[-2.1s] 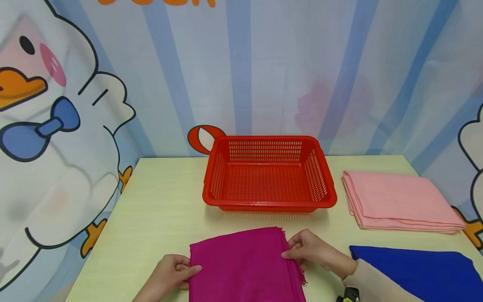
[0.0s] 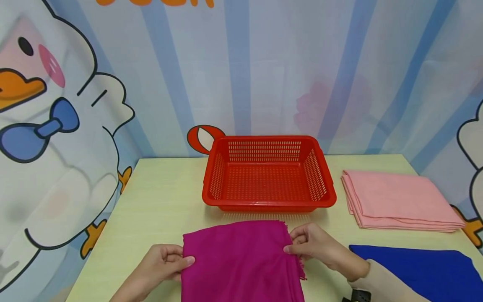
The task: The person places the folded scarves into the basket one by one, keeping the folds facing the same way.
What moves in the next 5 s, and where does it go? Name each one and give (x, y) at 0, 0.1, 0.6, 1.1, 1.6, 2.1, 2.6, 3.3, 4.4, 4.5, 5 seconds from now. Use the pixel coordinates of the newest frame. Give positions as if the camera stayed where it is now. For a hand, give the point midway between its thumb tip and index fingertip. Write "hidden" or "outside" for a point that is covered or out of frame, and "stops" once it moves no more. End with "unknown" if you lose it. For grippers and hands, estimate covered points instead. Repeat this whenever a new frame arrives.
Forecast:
folded magenta scarf: (241, 267) (241, 267) (243, 262) (247, 256) (248, 250) (252, 241) (255, 232) (257, 219) (262, 197) (263, 194) (264, 185)
left hand: (198, 249) (198, 249) (201, 241) (204, 232) (204, 225) (207, 216) (209, 207) (212, 195) (217, 173) (218, 171) (221, 163)
right hand: (285, 241) (286, 240) (287, 235) (292, 230) (291, 222) (295, 213) (300, 205) (301, 196) (304, 176) (305, 175) (304, 167)

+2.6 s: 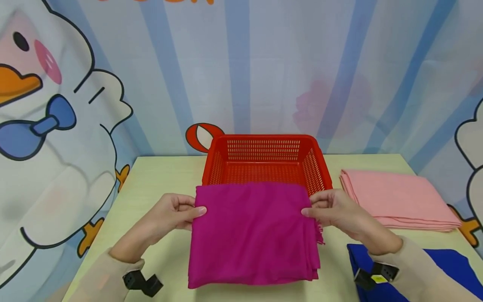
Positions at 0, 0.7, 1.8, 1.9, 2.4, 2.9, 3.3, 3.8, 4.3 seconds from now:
folded magenta scarf: (254, 232) (256, 218) (261, 196) (262, 193) (263, 184) (264, 177) (265, 172) (266, 168) (267, 165)
left hand: (208, 206) (211, 194) (216, 172) (217, 170) (220, 162) (221, 156) (224, 151) (225, 147) (226, 144)
right hand: (299, 204) (300, 195) (303, 175) (304, 174) (303, 166) (303, 159) (303, 154) (302, 152) (302, 149)

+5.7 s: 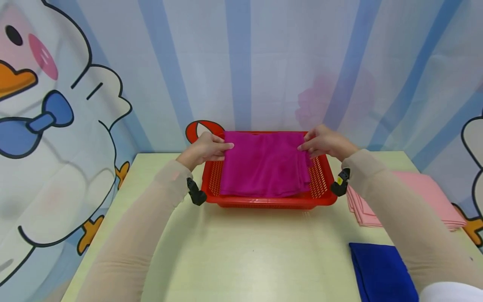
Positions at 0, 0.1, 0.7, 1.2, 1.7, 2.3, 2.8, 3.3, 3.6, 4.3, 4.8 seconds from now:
folded magenta scarf: (266, 164) (265, 164) (265, 167) (264, 169) (265, 171) (266, 172) (264, 174) stops
left hand: (229, 144) (230, 144) (233, 149) (236, 152) (234, 153) (234, 154) (234, 155) stops
right hand: (299, 145) (298, 145) (297, 148) (294, 150) (294, 153) (292, 153) (291, 154) (290, 155) (289, 156) (287, 160) (286, 163)

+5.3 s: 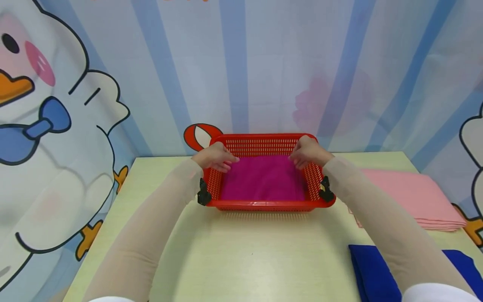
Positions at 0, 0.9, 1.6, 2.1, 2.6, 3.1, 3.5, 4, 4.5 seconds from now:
left hand: (236, 160) (232, 149) (222, 138) (210, 141) (207, 150) (207, 151) (209, 154) stops
right hand: (286, 158) (291, 154) (298, 153) (306, 161) (321, 176) (336, 204) (344, 224) (353, 244) (356, 267)

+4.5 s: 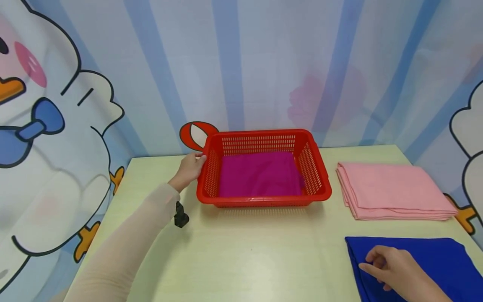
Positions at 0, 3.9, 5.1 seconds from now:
folded blue scarf: (429, 266) hidden (401, 268)

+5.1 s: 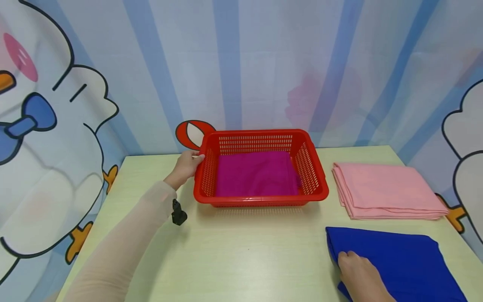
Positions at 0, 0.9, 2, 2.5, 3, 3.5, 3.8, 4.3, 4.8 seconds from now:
folded blue scarf: (395, 266) (382, 265) (369, 262) (363, 262) (351, 259) (343, 258) (341, 258) (337, 258) (330, 257)
right hand: (332, 261) (322, 257) (310, 253) (304, 253) (294, 251) (287, 249) (285, 249) (281, 247) (277, 246)

